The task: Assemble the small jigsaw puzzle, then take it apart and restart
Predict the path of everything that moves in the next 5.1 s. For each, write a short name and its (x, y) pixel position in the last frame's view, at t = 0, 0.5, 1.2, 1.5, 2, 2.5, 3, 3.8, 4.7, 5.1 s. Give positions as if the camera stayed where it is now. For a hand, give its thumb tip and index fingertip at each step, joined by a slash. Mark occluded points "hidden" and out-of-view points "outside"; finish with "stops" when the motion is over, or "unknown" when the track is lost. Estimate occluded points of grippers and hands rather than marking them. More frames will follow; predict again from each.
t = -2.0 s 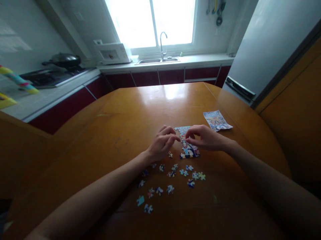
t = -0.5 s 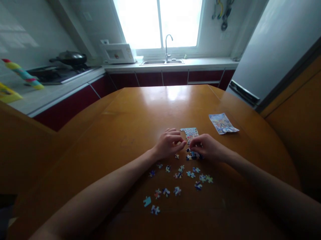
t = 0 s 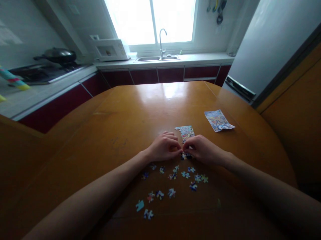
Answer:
left hand: (182, 152)/(179, 153) (183, 152)/(179, 154) (182, 152)/(178, 157) (183, 156)/(180, 160) (183, 152)/(183, 156) (182, 153)/(176, 158) (182, 152)/(172, 157) (176, 135)/(176, 142) (181, 149)/(176, 156) (181, 149)/(172, 156)
right hand: (187, 150)/(184, 154) (186, 151)/(185, 155) (193, 143)/(188, 145) (193, 145)/(190, 148) (193, 150)/(188, 153) (193, 150)/(188, 152) (190, 154)/(188, 159) (192, 140)/(189, 142) (195, 137)/(190, 137) (193, 147)/(186, 152)

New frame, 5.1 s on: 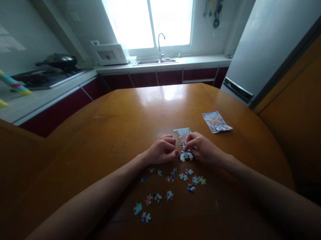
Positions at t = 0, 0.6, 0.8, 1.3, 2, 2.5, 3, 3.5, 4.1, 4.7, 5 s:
dark blue and lilac puzzle piece: (191, 189) (191, 189) (191, 189) (191, 188) (186, 161) (183, 145) (182, 147) (182, 148) (181, 153) stops
left hand: (179, 152)/(170, 159) (180, 154)/(174, 160) (179, 152)/(175, 158) (176, 142)/(176, 149) (177, 142)/(179, 147) (182, 151)/(185, 148) (181, 150)/(183, 148) (180, 149)/(180, 150) (181, 151)/(180, 153) (181, 151)/(182, 152) (182, 152)/(183, 153)
right hand: (191, 149)/(184, 154) (191, 152)/(184, 158) (191, 152)/(184, 157) (191, 186)/(190, 192) (189, 155)/(189, 157) (183, 149)/(184, 142) (181, 147)/(185, 145) (186, 147)/(185, 148) (190, 157)/(184, 162) stops

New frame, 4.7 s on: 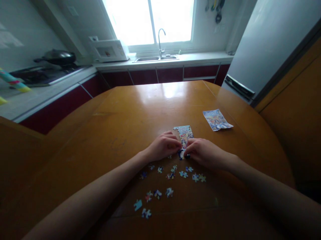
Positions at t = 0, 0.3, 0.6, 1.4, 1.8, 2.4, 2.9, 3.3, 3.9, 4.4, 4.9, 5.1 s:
left hand: (181, 149)/(182, 150) (182, 149)/(183, 151) (174, 144)/(181, 146) (176, 146)/(182, 149) (178, 150)/(182, 153) (178, 151)/(182, 154) (177, 147)/(182, 151) (174, 146)/(181, 151) (172, 146)/(181, 150) (172, 144)/(181, 150) (172, 138)/(174, 143) (172, 139)/(174, 144)
right hand: (190, 154)/(184, 159) (190, 154)/(183, 158) (190, 154)/(183, 159) (195, 135)/(189, 137) (193, 139)/(187, 141) (190, 142)/(185, 144) (190, 143)/(184, 147) (189, 148)/(181, 152) (189, 149)/(181, 153) (188, 149)/(180, 152) (175, 175)/(175, 175) (174, 176)/(172, 177)

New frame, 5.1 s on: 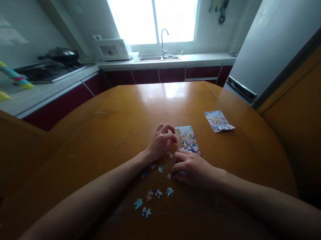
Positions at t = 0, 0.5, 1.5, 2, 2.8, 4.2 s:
multicolored patterned puzzle piece: (171, 176) (170, 176) (177, 152) (185, 138) (181, 144) (181, 145)
left hand: (174, 139)/(176, 144) (174, 140)/(176, 145) (174, 135)/(180, 131) (180, 139)/(183, 136) (181, 142)/(180, 143) (181, 144)/(180, 145)
right hand: (175, 176)/(173, 177) (174, 177)/(171, 178) (183, 150)/(180, 154) (186, 138)/(185, 138) (185, 145)/(182, 147) (184, 145)/(181, 148)

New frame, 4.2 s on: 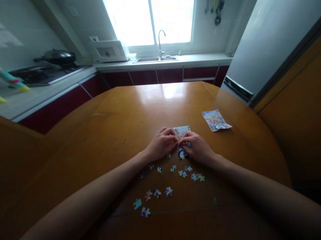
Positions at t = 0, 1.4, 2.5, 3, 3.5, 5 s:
left hand: (179, 143)/(178, 145) (173, 144)/(180, 149) (175, 145)/(180, 150) (171, 142)/(178, 146) (174, 144)/(180, 148) (171, 144)/(180, 147)
right hand: (182, 145)/(179, 147) (195, 137)/(187, 142) (188, 146)/(181, 150) (196, 138)/(192, 141) (198, 141)/(193, 145) (199, 141)/(194, 145)

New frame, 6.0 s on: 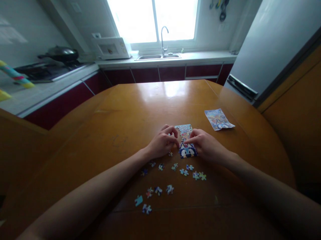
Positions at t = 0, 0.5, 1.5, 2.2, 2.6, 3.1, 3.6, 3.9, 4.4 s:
left hand: (173, 141)/(180, 148) (173, 142)/(180, 148) (171, 141)/(180, 147) (168, 136)/(175, 142) stops
right hand: (192, 145)/(183, 147) (194, 142)/(185, 143) (190, 145)/(182, 146) (190, 140)/(185, 138) (190, 140)/(186, 140) (190, 141)/(186, 141) (180, 159)/(174, 160) (172, 185)/(165, 189) (191, 138)/(187, 139)

